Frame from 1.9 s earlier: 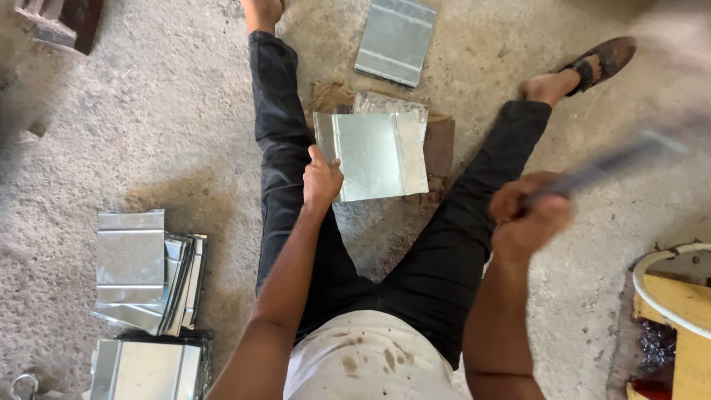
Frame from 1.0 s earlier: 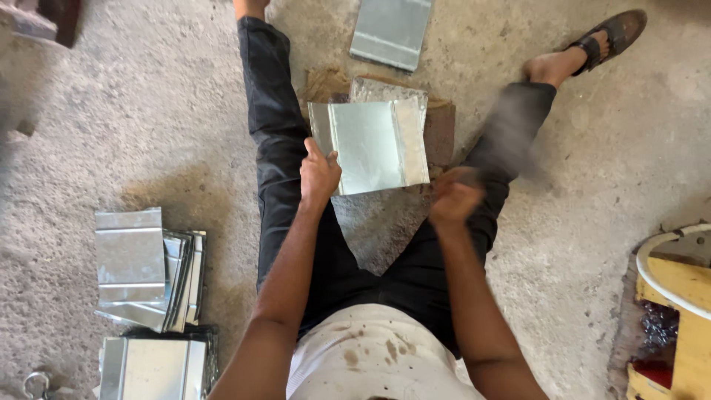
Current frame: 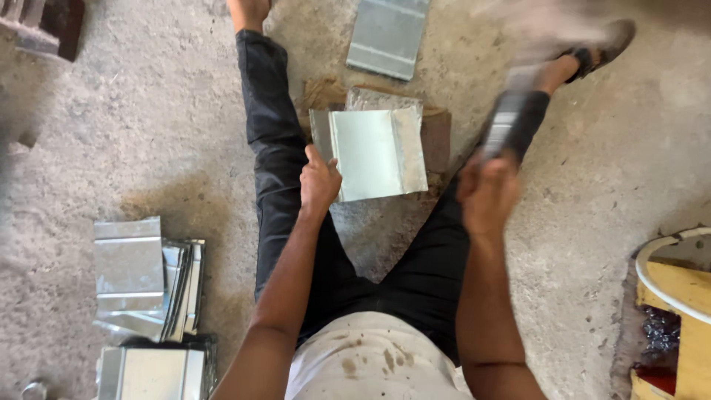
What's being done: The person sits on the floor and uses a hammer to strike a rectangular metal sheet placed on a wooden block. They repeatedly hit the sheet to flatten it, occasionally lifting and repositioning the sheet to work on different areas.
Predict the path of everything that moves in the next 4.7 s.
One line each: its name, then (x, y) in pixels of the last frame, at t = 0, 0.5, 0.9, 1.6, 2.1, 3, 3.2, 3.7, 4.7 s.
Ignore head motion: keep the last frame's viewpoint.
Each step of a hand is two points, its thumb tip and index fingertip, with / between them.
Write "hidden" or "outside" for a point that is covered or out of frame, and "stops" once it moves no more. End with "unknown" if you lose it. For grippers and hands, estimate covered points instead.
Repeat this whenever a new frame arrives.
ball-peen hammer: (513, 94) (424, 115) (430, 132) (424, 149) (459, 168) (443, 162) (431, 148) (415, 174) (447, 194)
galvanized metal sheet: (370, 154) (368, 155) (366, 151) (366, 133) (364, 118) (361, 113) (362, 117) (359, 102) (375, 126)
left hand: (335, 160)/(317, 154) (333, 161)/(315, 154) (334, 159)/(315, 152) (334, 144)/(315, 134) (328, 121)/(309, 109) (326, 114)/(306, 104) (325, 114)/(305, 102) (329, 102)/(304, 80) (394, 176)/(392, 151)
right hand: (501, 162)/(477, 163) (433, 159)/(424, 174) (424, 169)/(422, 174) (432, 197)/(426, 206) (446, 205)/(437, 204) (439, 199)/(433, 200) (444, 189)/(436, 201) (432, 214)/(423, 226) (449, 213)/(436, 228)

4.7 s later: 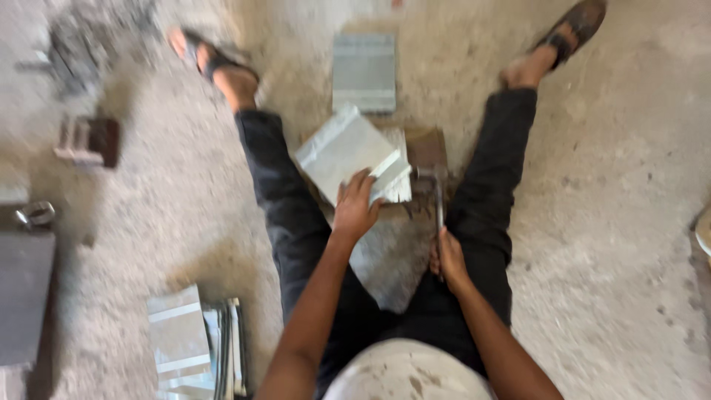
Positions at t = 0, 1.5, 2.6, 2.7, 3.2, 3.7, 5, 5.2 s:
ball-peen hammer: (439, 209) (431, 180) (429, 182) (430, 177) (433, 184) (426, 174) (612, 106) (486, 107)
galvanized metal sheet: (351, 159) (344, 128) (350, 136) (349, 129) (354, 161) (352, 133) (354, 154) (353, 156)
left hand: (380, 202)/(372, 179) (328, 158)/(287, 146) (326, 163)/(297, 139) (325, 156)/(297, 130) (336, 168)/(309, 146) (327, 150)/(298, 140) (332, 148)/(298, 153) (331, 150)/(297, 157)
right hand: (444, 228)/(435, 244) (416, 188)/(421, 197) (411, 193)/(415, 193) (413, 186)/(415, 187) (417, 158)/(415, 162) (420, 171)/(417, 177) (532, 161)/(525, 118) (467, 143)/(453, 131)

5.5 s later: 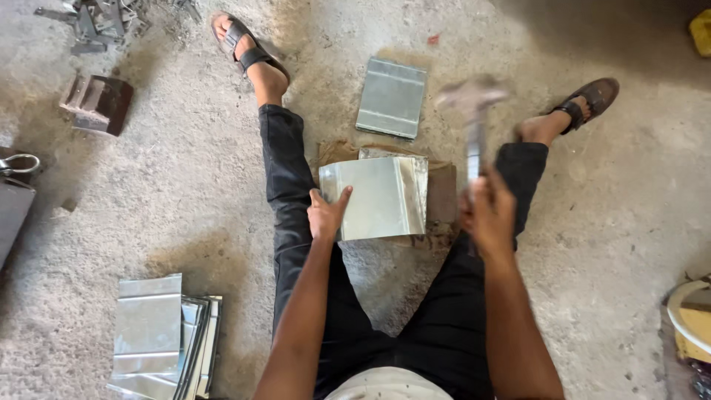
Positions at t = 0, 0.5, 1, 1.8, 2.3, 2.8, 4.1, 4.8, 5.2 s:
ball-peen hammer: (475, 144) (461, 142) (417, 185) (613, 194) (538, 171) (469, 192) (510, 190) (610, 275) (501, 177)
right hand: (478, 186)/(474, 169) (461, 168)/(457, 176) (431, 204)/(429, 197) (550, 233)/(522, 213) (526, 223)/(503, 215) (471, 220)/(461, 236) (493, 235)/(473, 238) (539, 276)/(510, 249) (491, 227)/(472, 244)

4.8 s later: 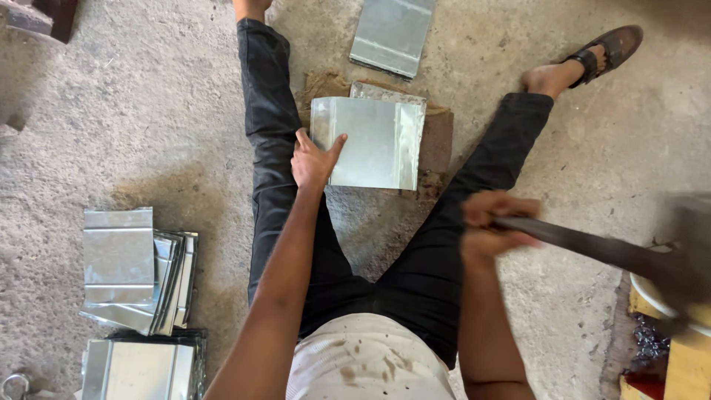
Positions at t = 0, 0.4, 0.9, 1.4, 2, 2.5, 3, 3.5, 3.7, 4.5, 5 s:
ball-peen hammer: (600, 249) (504, 132) (530, 124) (435, 149) (441, 138) (430, 154) (430, 146) (493, 169) (444, 136) (618, 155) (506, 127)
galvanized metal sheet: (366, 142) (364, 142) (365, 141) (360, 140) (362, 139) (363, 134) (363, 135) (361, 137) (360, 136) (362, 125) (361, 131)
right hand: (528, 244)/(501, 211) (484, 185)/(460, 201) (518, 190)/(488, 195) (439, 183)/(435, 195) (443, 176)/(436, 189) (429, 189)/(431, 196) (435, 179)/(434, 193) (464, 200)/(444, 201) (450, 175)/(439, 194) (527, 215)/(499, 210) (493, 193)/(470, 203)

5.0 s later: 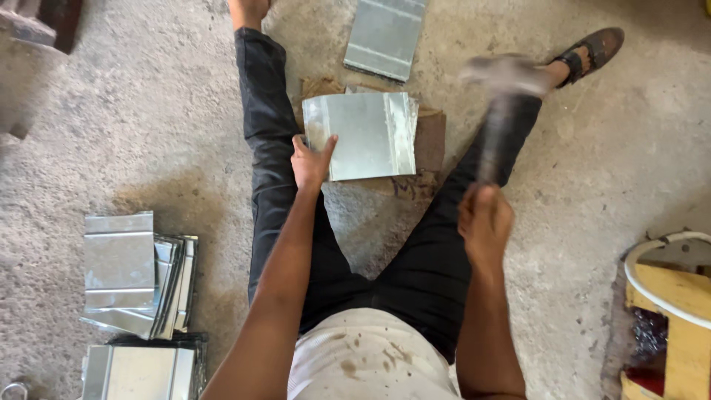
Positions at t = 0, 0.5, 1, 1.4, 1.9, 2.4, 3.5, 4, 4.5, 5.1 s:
ball-peen hammer: (498, 124) (449, 144) (415, 168) (479, 166) (558, 199) (583, 171) (503, 178) (445, 170) (437, 178) (417, 196)
right hand: (487, 188)/(467, 199) (454, 190)/(440, 209) (422, 199)/(425, 209) (445, 202)/(435, 208) (497, 238)/(475, 221) (515, 233)/(486, 225) (491, 241)/(468, 248) (451, 225)/(446, 229) (438, 226)/(430, 238) (426, 225)/(421, 232)

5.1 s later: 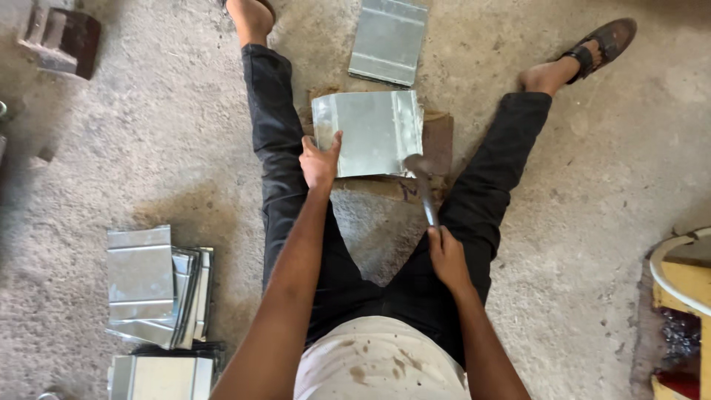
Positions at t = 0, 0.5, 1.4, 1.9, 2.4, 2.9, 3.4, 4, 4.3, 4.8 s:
ball-peen hammer: (427, 198) (427, 184) (451, 191) (454, 195) (453, 193) (448, 195) (422, 203) (635, 241) (431, 137) (436, 143)
galvanized metal sheet: (368, 133) (358, 137) (378, 147) (356, 144) (369, 139) (379, 141) (365, 148) (363, 158) stops
left hand: (341, 134)/(314, 140) (335, 141)/(302, 145) (358, 138)/(324, 128) (320, 127)/(312, 129) (346, 179)/(335, 180) (356, 137)/(322, 127) (334, 146)/(312, 141) (348, 156)/(308, 152) (345, 153)/(306, 152) (342, 152)/(305, 154)
right hand: (436, 226)/(431, 234) (436, 211)/(437, 222) (440, 209)/(439, 222) (441, 212)/(440, 225) (447, 210)/(438, 226) (442, 215)/(434, 228) (423, 234)/(419, 241) (570, 235)/(541, 198) (447, 163)/(443, 182) (435, 169)/(429, 185)

